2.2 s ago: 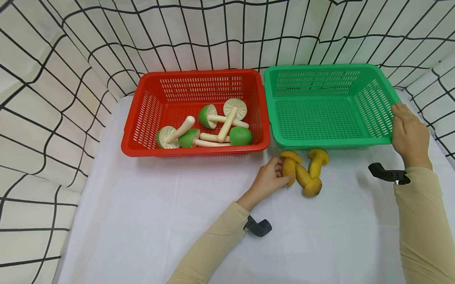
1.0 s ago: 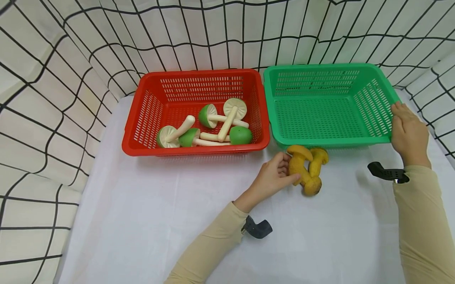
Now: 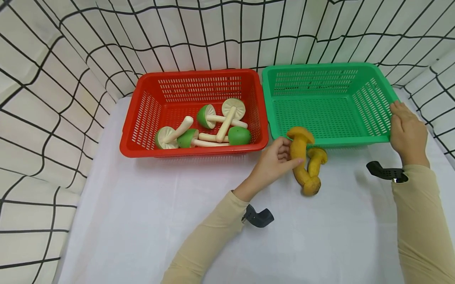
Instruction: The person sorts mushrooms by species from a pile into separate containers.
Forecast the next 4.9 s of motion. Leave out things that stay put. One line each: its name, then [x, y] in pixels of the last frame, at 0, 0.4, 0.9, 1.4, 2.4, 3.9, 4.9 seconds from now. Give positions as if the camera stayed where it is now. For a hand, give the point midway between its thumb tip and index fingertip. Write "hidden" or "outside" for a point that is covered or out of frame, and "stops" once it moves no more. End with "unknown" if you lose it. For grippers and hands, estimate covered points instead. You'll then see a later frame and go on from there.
yellow toy mushroom: [299, 146] [293, 128] [289, 115] [290, 110] [298, 119] [287, 134] [287, 134]
left hand: [289, 153] [284, 135] [280, 122] [282, 117] [286, 126] [289, 129] [299, 160]

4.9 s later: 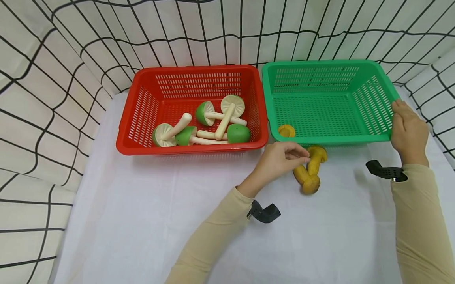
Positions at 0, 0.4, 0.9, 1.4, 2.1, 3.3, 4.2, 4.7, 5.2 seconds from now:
yellow toy mushroom with brownish cap: [306, 179] [306, 179] [306, 179] [307, 179] [307, 179] [311, 173] [306, 162] [306, 161] [311, 159]
left hand: [299, 159] [299, 171] [298, 179] [300, 184] [298, 186] [300, 179] [295, 169] [295, 166] [299, 165]

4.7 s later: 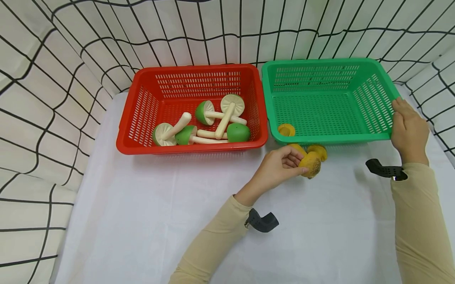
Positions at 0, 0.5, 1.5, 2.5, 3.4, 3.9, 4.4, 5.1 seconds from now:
yellow toy mushroom with brownish cap: [306, 160] [310, 158] [300, 140] [300, 133] [296, 123] [293, 119] stops
left hand: [295, 165] [299, 164] [290, 147] [289, 139] [287, 126] stops

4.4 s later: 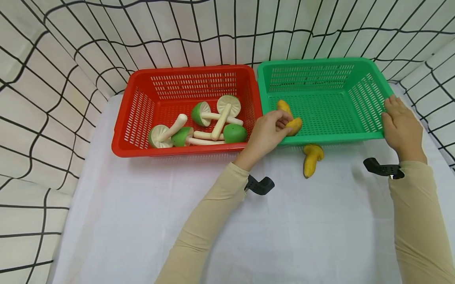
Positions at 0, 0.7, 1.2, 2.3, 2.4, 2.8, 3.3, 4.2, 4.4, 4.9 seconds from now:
yellow toy mushroom with brownish cap: [289, 119] [287, 117] [295, 122] [288, 108] stops
left hand: [283, 126] [282, 127] [282, 126] [294, 138] [297, 143] [301, 167] [298, 166] [298, 166] [302, 169] [299, 170]

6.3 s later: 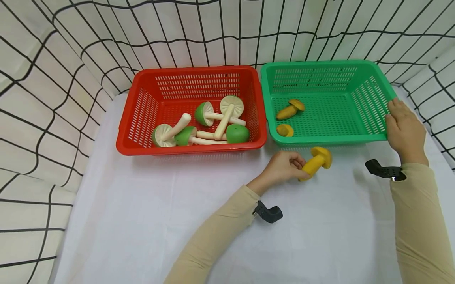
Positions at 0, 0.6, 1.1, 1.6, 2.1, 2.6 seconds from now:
yellow toy mushroom: [315, 163] [317, 159] [318, 151] [315, 141] [312, 131] hidden
left hand: [297, 172] [300, 169] [301, 163] [299, 153] [296, 143] unknown

